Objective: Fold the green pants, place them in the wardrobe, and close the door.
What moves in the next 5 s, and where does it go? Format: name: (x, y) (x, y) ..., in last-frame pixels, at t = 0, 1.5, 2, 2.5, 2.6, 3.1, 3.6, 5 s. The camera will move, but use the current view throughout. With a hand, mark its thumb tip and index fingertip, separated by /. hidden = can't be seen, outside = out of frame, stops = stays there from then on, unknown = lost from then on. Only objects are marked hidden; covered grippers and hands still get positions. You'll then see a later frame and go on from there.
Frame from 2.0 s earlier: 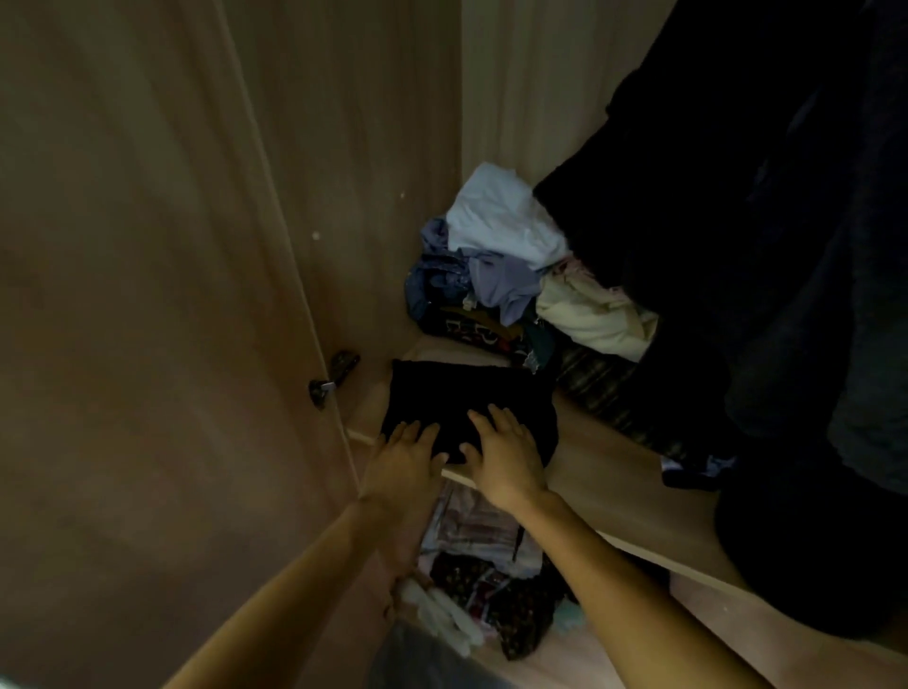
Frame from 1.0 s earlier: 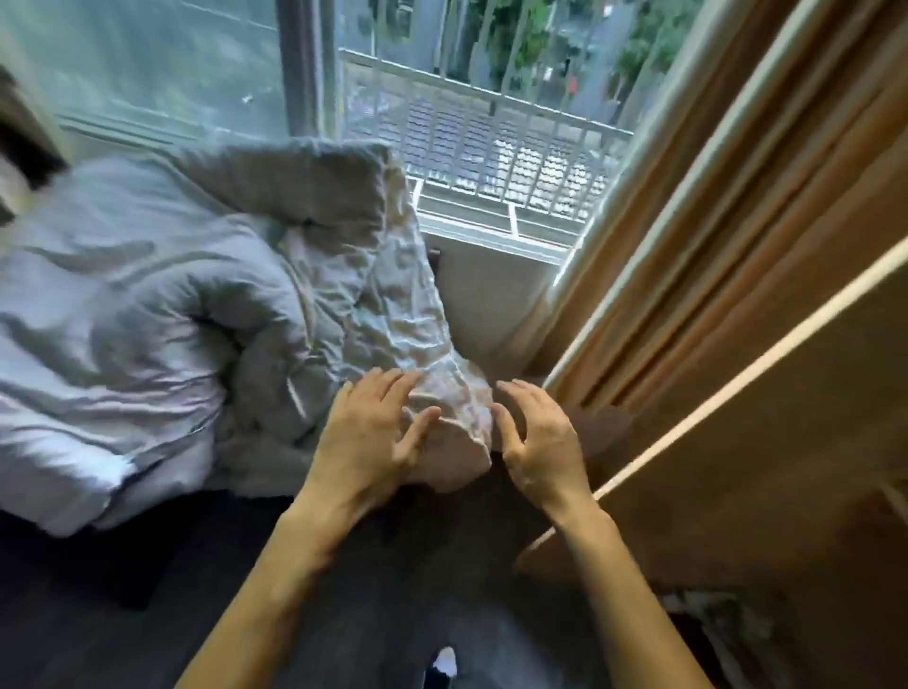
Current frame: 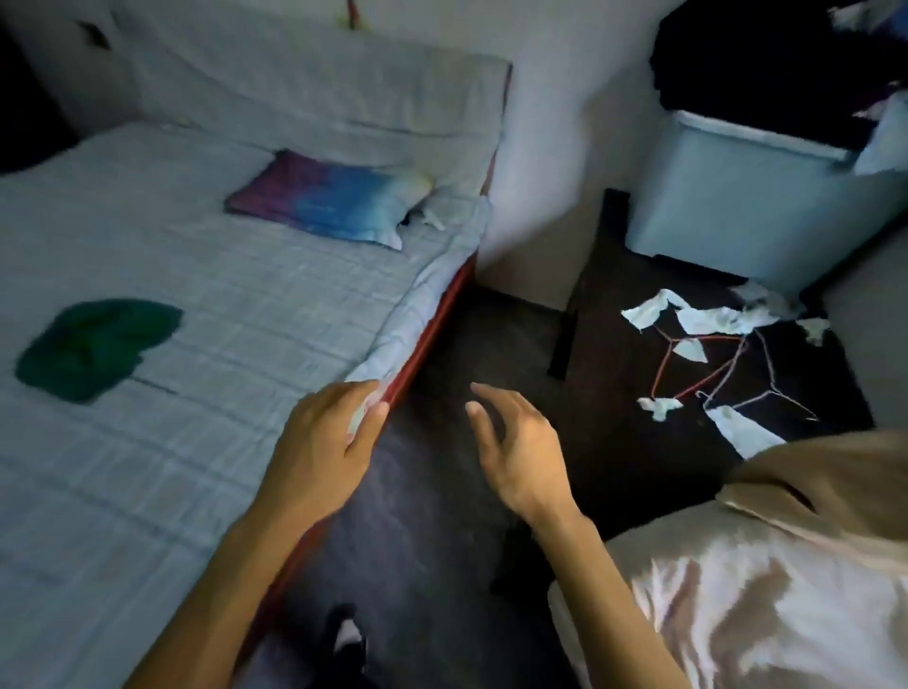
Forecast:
green pants: (96, 345) (96, 345) (99, 341) (74, 326) (56, 314) (7, 260) outside (57, 186)
left hand: (383, 403)/(379, 393) (64, 278)/(71, 292) (122, 323)/(129, 323) (120, 303)/(91, 291) (106, 275)/(70, 276) outside outside outside
right hand: (470, 404)/(472, 388) (106, 298)/(109, 301) (152, 312)/(154, 295) (95, 291)/(100, 292) (64, 274)/(72, 278) outside outside outside

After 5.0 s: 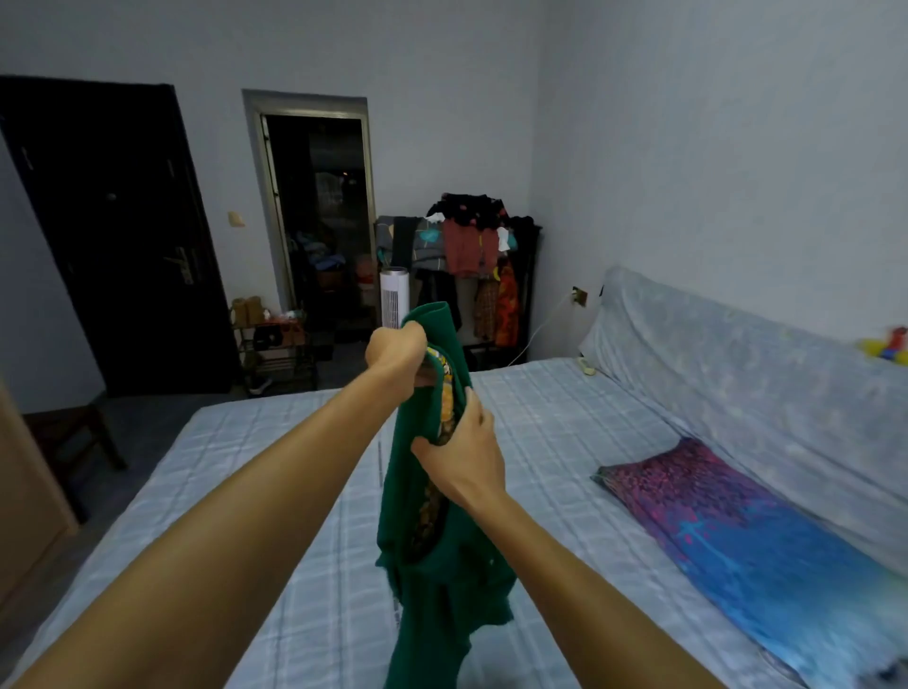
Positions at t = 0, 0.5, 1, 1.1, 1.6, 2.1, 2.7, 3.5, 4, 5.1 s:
green pants: (433, 519) (373, 469) (398, 490) (412, 501) (463, 460) (417, 462) (407, 318) outside outside outside
left hand: (413, 335)/(418, 344) (331, 337)/(339, 338) (354, 403)/(349, 404) (405, 439)/(388, 414) (426, 425)/(412, 421) (355, 388)/(354, 386) (336, 255)/(341, 239) outside outside outside
right hand: (409, 437)/(465, 387) (441, 423)/(439, 429) (411, 353)/(400, 343) (408, 349)/(400, 341) (483, 326)/(479, 322) (492, 376)/(496, 373) (497, 253)/(486, 242) outside outside outside

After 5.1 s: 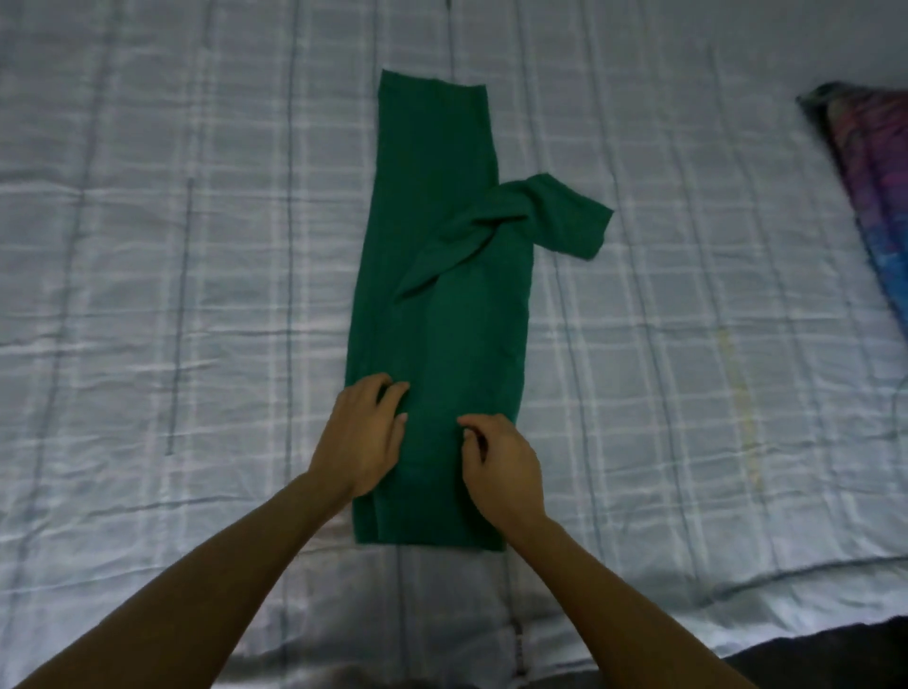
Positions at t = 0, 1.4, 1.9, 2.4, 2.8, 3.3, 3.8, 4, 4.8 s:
green pants: (447, 327) (440, 241) (433, 257) (426, 304) (428, 303) (431, 324) (430, 332) (428, 333) (437, 435)
left hand: (401, 417)/(398, 391) (398, 182)/(386, 182) (394, 201)/(394, 206) (345, 254)/(350, 258) (417, 460)/(413, 420) (381, 517)/(385, 497) (364, 538)/(389, 487) (366, 523)/(389, 487) (391, 488)/(378, 453)
right hand: (469, 430)/(460, 418) (445, 39)/outside (434, 247)/(439, 223) (425, 319)/(434, 292) (431, 387)/(442, 353) (420, 455)/(430, 417) (417, 532)/(428, 473) (422, 564)/(434, 489) (539, 486)/(523, 441)

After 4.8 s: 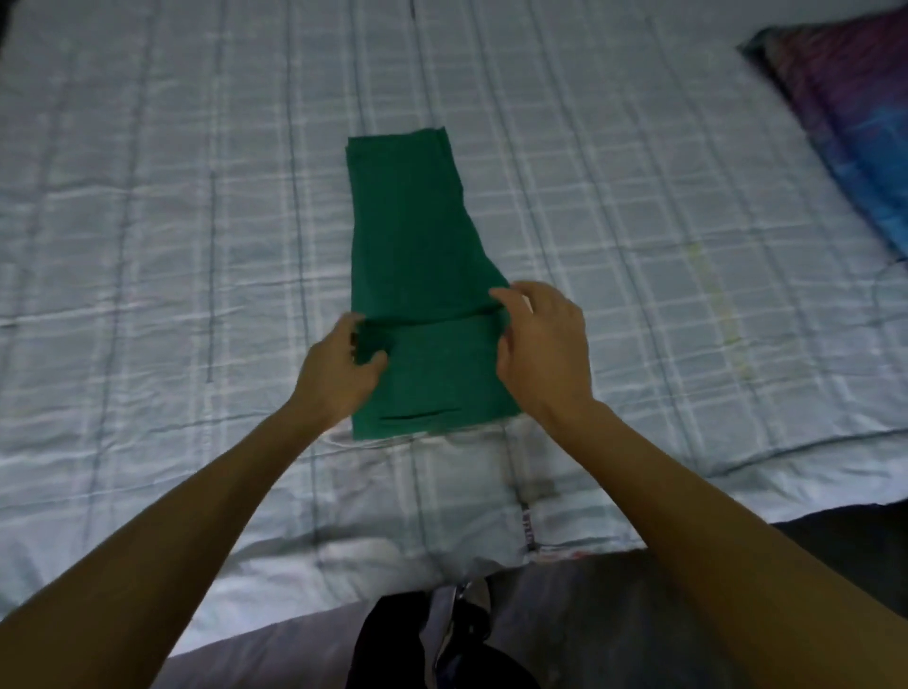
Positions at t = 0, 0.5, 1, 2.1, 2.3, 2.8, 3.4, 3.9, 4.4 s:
green pants: (426, 305) (419, 295) (432, 346) (445, 350) (447, 319) (440, 312) (438, 273) outside hidden
left hand: (393, 356)/(380, 335) (411, 424)/(418, 371) (419, 456)/(426, 453) (431, 386)/(426, 386) (399, 289)/(411, 264) (424, 396)/(429, 326) (395, 344)/(414, 286) (70, 108)/outside unknown
right hand: (517, 337)/(499, 302) (470, 412)/(458, 368) (472, 443)/(461, 431) (480, 387)/(477, 381) (500, 317)/(485, 272) (442, 369)/(447, 302) (473, 320)/(461, 271) outside unknown

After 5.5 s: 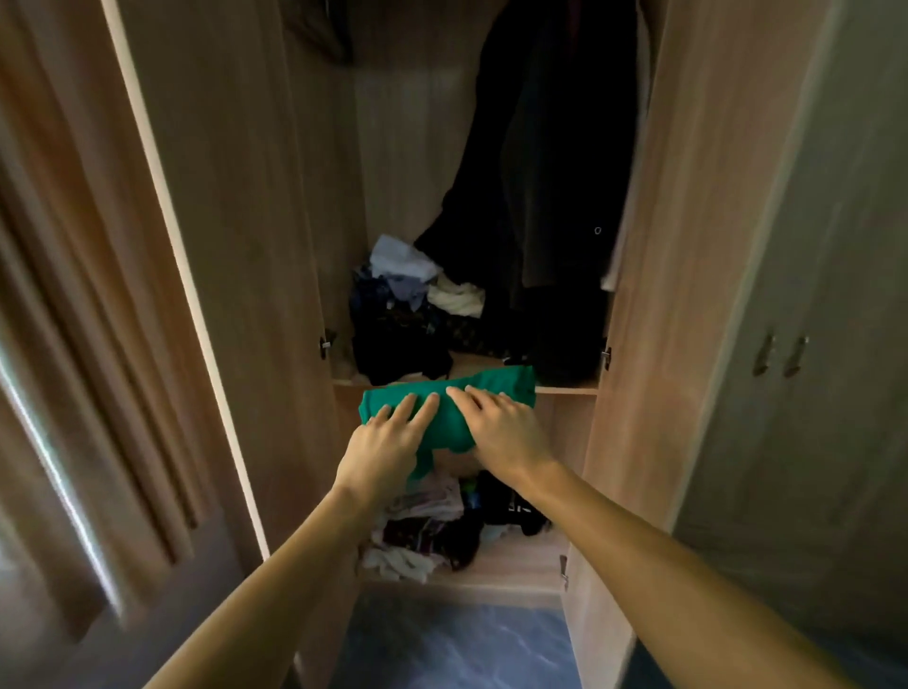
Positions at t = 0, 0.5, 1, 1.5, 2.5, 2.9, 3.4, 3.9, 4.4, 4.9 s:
green pants: (445, 405) (418, 351) (399, 339) (404, 325) (401, 343) (401, 343) (401, 343) (401, 343) (401, 343) hidden
wooden wardrobe door, left-hinged: (241, 298) (241, 298) (241, 298) (241, 298) (241, 298) (241, 298) (241, 298) (283, 261) (331, 276) (385, 254)
left hand: (385, 479)/(419, 418) (381, 404)/(400, 361) (364, 378)/(383, 346) (389, 353)/(387, 328) (398, 365)/(389, 361) (356, 389)/(343, 387) (240, 356)/(209, 353) (215, 311)/(193, 311) (316, 344)/(302, 296) (446, 316)/(438, 275)
right hand: (477, 450)/(460, 400) (442, 387)/(425, 347) (421, 363)/(407, 335) (409, 342)/(412, 320) (413, 371)/(417, 358) (388, 389)/(389, 377) (278, 368)/(277, 353) (232, 323)/(240, 312) (334, 315)/(342, 309) (455, 300)/(459, 294)

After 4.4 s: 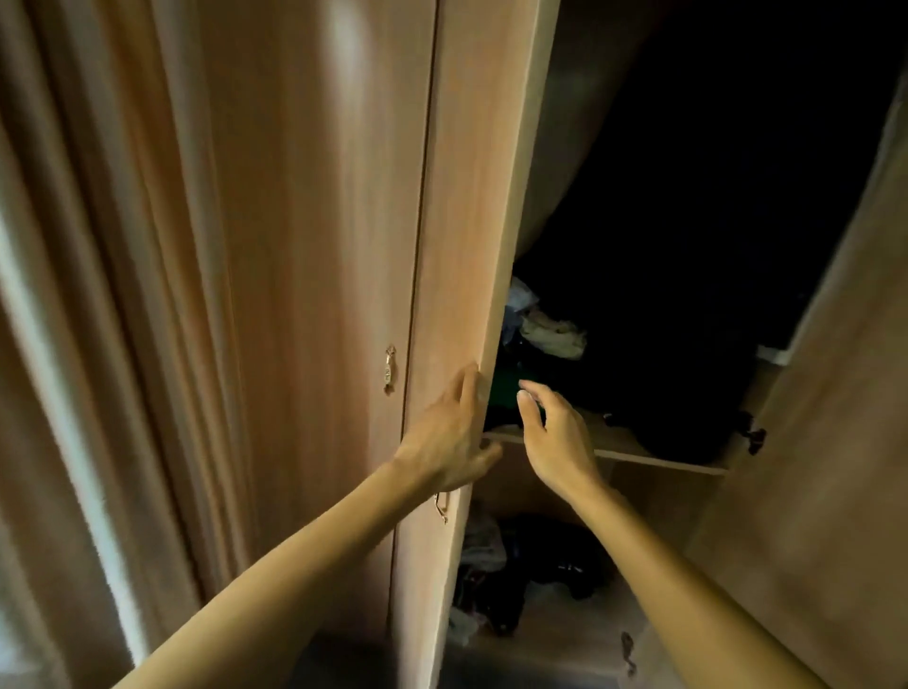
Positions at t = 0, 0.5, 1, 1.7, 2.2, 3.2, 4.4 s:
wooden wardrobe door, left-hinged: (461, 313) (512, 287) (502, 275) (553, 386) (553, 386) (553, 386) (513, 264)
wooden wardrobe door, right-hinged: (837, 440) (837, 440) (837, 440) (837, 440) outside (879, 356) (738, 285)
left hand: (503, 434)/(485, 361) (614, 386)/(605, 331) (612, 363)/(603, 323) (832, 507)/(793, 479) outside (747, 422)/(717, 398) (606, 352)/(594, 323)
right hand: (523, 392)/(520, 377) (650, 375)/(643, 363) (647, 359)/(640, 349) (872, 528)/(857, 509) outside (743, 432)/(754, 390) (602, 357)/(614, 325)

